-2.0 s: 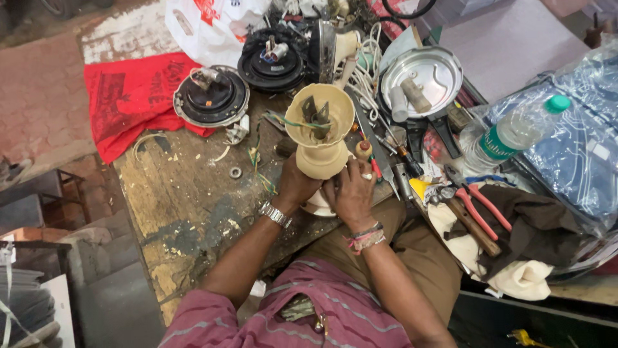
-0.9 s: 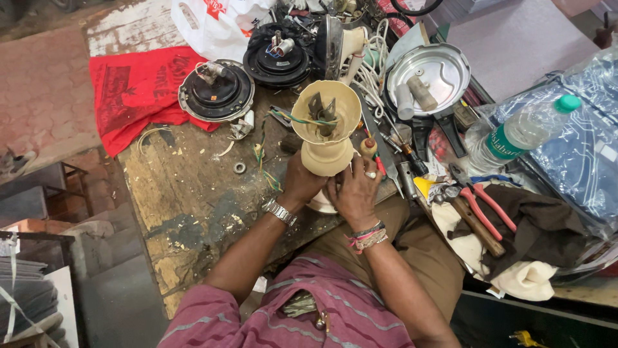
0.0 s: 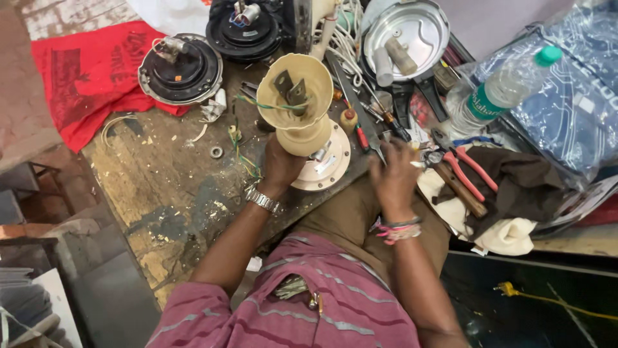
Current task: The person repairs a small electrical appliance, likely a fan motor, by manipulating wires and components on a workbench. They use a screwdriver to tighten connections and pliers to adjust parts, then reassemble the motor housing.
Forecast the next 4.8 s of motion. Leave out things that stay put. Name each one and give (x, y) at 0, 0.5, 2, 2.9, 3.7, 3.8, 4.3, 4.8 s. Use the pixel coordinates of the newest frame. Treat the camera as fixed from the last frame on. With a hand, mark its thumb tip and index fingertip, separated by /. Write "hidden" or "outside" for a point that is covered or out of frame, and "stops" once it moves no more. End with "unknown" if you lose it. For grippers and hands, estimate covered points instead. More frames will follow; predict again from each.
red-handled pliers: (463, 165) (449, 159) (348, 163) stops
right hand: (373, 158)/(383, 142) (451, 177)/(466, 171) (360, 181)/(350, 162) (362, 178)/(350, 159) stops

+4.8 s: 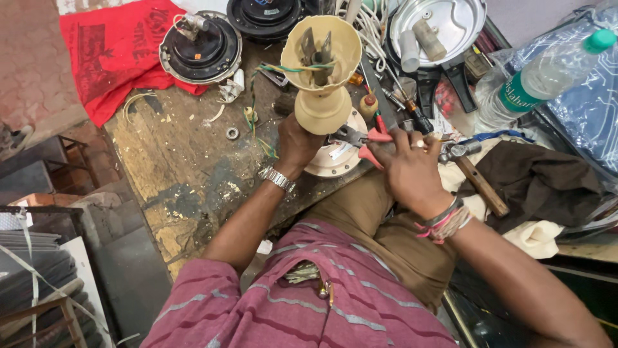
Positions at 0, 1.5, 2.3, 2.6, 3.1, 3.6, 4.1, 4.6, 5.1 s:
beige ceiling fan motor with downrod and canopies: (323, 103) (326, 104) (321, 112) (322, 111) (320, 113) (321, 121) (327, 121) stops
red-handled pliers: (370, 144) (371, 144) (381, 162) (413, 209) (406, 211) (399, 211) (392, 212) stops
left hand: (329, 122)/(321, 111) (330, 122)/(323, 117) (329, 130)/(320, 113) (323, 129)/(321, 109) (320, 130)/(319, 114) (315, 140)/(309, 119) (282, 100)/(281, 79) (306, 107)/(306, 91) (298, 56)/(298, 50)
right hand: (389, 163)/(375, 144) (388, 161)/(373, 142) (398, 196)/(384, 164) (402, 237)/(404, 208) (398, 235)/(400, 204) (394, 222)/(389, 219) (386, 222)/(382, 214) (385, 220)/(380, 214) (383, 219)/(380, 218)

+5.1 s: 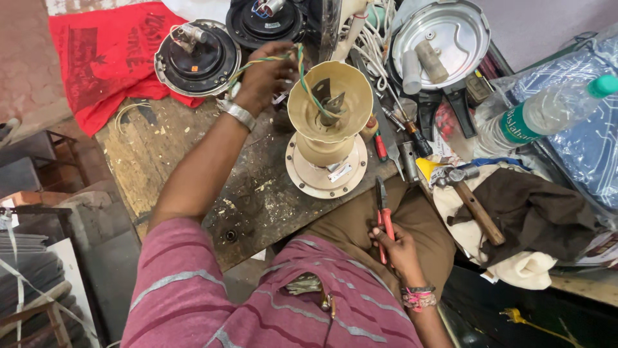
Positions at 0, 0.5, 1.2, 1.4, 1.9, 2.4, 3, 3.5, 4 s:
cream clothes iron: (341, 24) (341, 24) (347, 18) (354, 14) (377, 43) (370, 38) (360, 27) (353, 21) (336, 27)
left hand: (297, 66)/(296, 58) (289, 48)/(280, 19) (346, 14)/outside (353, 24)/outside (375, 70)/(363, 22) (371, 59)/(354, 10) outside outside outside

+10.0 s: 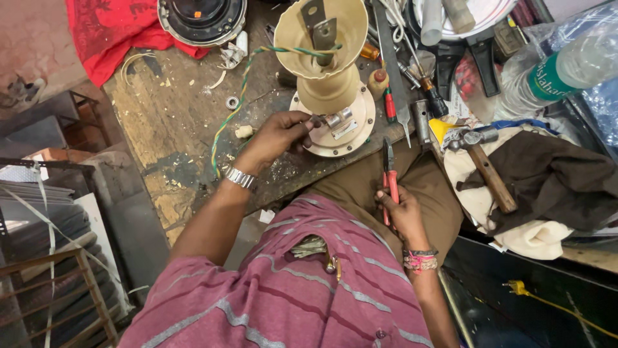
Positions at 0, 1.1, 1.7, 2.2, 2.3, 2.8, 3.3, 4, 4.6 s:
small metal spanner: (315, 121) (316, 115) hidden hidden hidden hidden (285, 105) (284, 114) (308, 123)
left hand: (308, 126)/(314, 129) (311, 115)/(311, 108) (310, 115)/(310, 109) (323, 104)/(309, 83) (325, 100)/(314, 81) (310, 97)/(304, 79) (274, 80)/(287, 86) (300, 105)/(300, 100) (315, 120)/(314, 110)

